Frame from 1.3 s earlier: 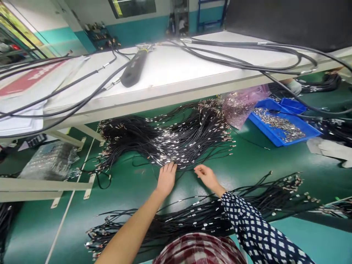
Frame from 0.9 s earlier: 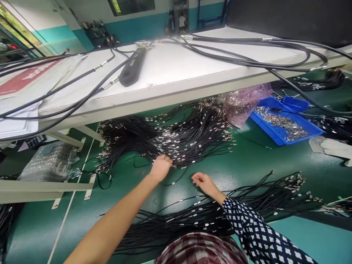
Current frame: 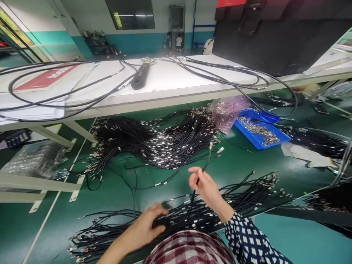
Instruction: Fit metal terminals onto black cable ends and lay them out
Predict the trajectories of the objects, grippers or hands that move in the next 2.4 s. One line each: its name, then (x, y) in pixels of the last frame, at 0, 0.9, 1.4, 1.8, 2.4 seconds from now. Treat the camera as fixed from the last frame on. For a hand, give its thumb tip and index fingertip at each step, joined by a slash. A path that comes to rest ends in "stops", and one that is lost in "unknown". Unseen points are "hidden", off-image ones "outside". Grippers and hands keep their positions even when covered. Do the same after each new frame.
pair of black cables with metal terminals: (192, 202) (169, 187) (168, 195) (166, 200) (168, 202)
left hand: (163, 225)/(169, 214) (171, 183)/(184, 188) (170, 191)/(176, 199) (176, 194)/(172, 207) (172, 190)/(180, 203)
right hand: (200, 169)/(192, 172) (183, 167)/(178, 167) (170, 174)/(186, 185) (170, 182)/(187, 193) (176, 180)/(186, 191)

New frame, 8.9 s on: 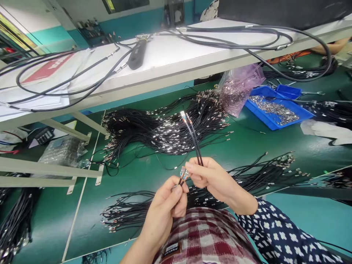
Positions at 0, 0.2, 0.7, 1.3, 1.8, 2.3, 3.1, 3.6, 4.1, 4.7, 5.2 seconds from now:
pair of black cables with metal terminals: (197, 165) (197, 166) (197, 168) (196, 169) (198, 171) (197, 176) (197, 176) (198, 174) (198, 171) (200, 168) (200, 177)
left hand: (181, 185)/(186, 193) (181, 185)/(185, 193) (181, 197)/(185, 181) (178, 197)/(185, 179) (176, 202)/(182, 193) (187, 189)/(182, 194) (180, 182)/(179, 193) (180, 182)/(181, 196) (178, 179)/(180, 188) (191, 191)/(194, 201) (184, 184)/(192, 206)
right hand: (185, 165)/(196, 175) (185, 164)/(192, 176) (183, 171)/(195, 181) (182, 170)/(193, 182) (183, 174)/(192, 187) (182, 178)/(193, 189) (183, 178)/(194, 191) (187, 177)/(196, 190) (189, 172)/(198, 185) (187, 169)/(199, 177) (181, 175)/(192, 187)

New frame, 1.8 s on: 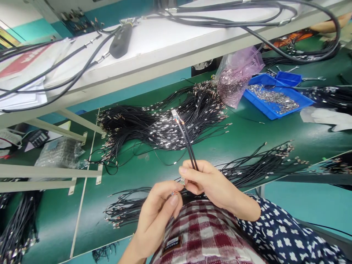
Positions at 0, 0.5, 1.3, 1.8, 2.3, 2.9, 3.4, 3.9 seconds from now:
left hand: (173, 200)/(179, 190) (184, 186)/(179, 191) (176, 179)/(177, 191) (177, 179)/(178, 193) (174, 176)/(177, 185) (188, 187)/(192, 197) (182, 181)/(191, 202) (181, 179)/(191, 185)
right hand: (179, 171)/(189, 183) (178, 175)/(190, 185) (179, 175)/(191, 187) (183, 173)/(194, 186) (186, 168)/(196, 180) (183, 165)/(196, 173) (177, 172)/(190, 183) (177, 170)/(185, 177)

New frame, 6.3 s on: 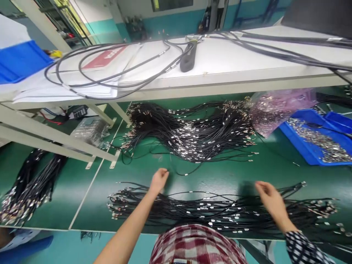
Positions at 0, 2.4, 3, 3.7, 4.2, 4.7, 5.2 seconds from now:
pair of black cables with metal terminals: hidden hidden hidden hidden (182, 148) (191, 165) (208, 191)
left hand: (167, 171)/(166, 169) (174, 203)/(177, 199) (176, 201)/(172, 189) (191, 156)/(191, 149) (184, 147)/(182, 145) (185, 157)/(184, 158) (182, 201)/(183, 202)

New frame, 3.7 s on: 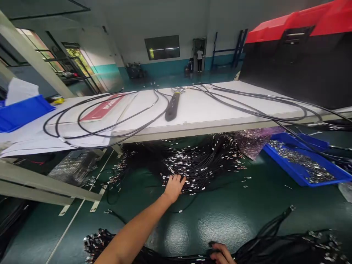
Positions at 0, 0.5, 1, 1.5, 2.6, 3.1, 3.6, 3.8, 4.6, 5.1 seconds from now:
pair of black cables with metal terminals: hidden (174, 181) (183, 203) (204, 236) outside outside outside outside outside outside
left hand: (185, 188)/(185, 179) (177, 180)/(175, 178) (176, 194)/(176, 195) (176, 254)/(178, 254) outside outside (191, 250)/outside (201, 252)/(200, 258) outside outside

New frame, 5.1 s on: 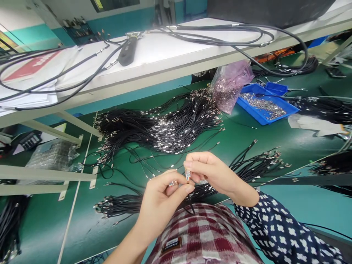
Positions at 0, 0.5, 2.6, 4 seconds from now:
pair of black cables with metal terminals: (186, 191) (172, 182) (140, 164) (195, 162)
left hand: (193, 185)/(191, 192) (174, 154)/(180, 167) (138, 167)/(143, 173) (181, 181)/(188, 193)
right hand: (183, 163)/(194, 177) (176, 192)/(171, 171) unknown

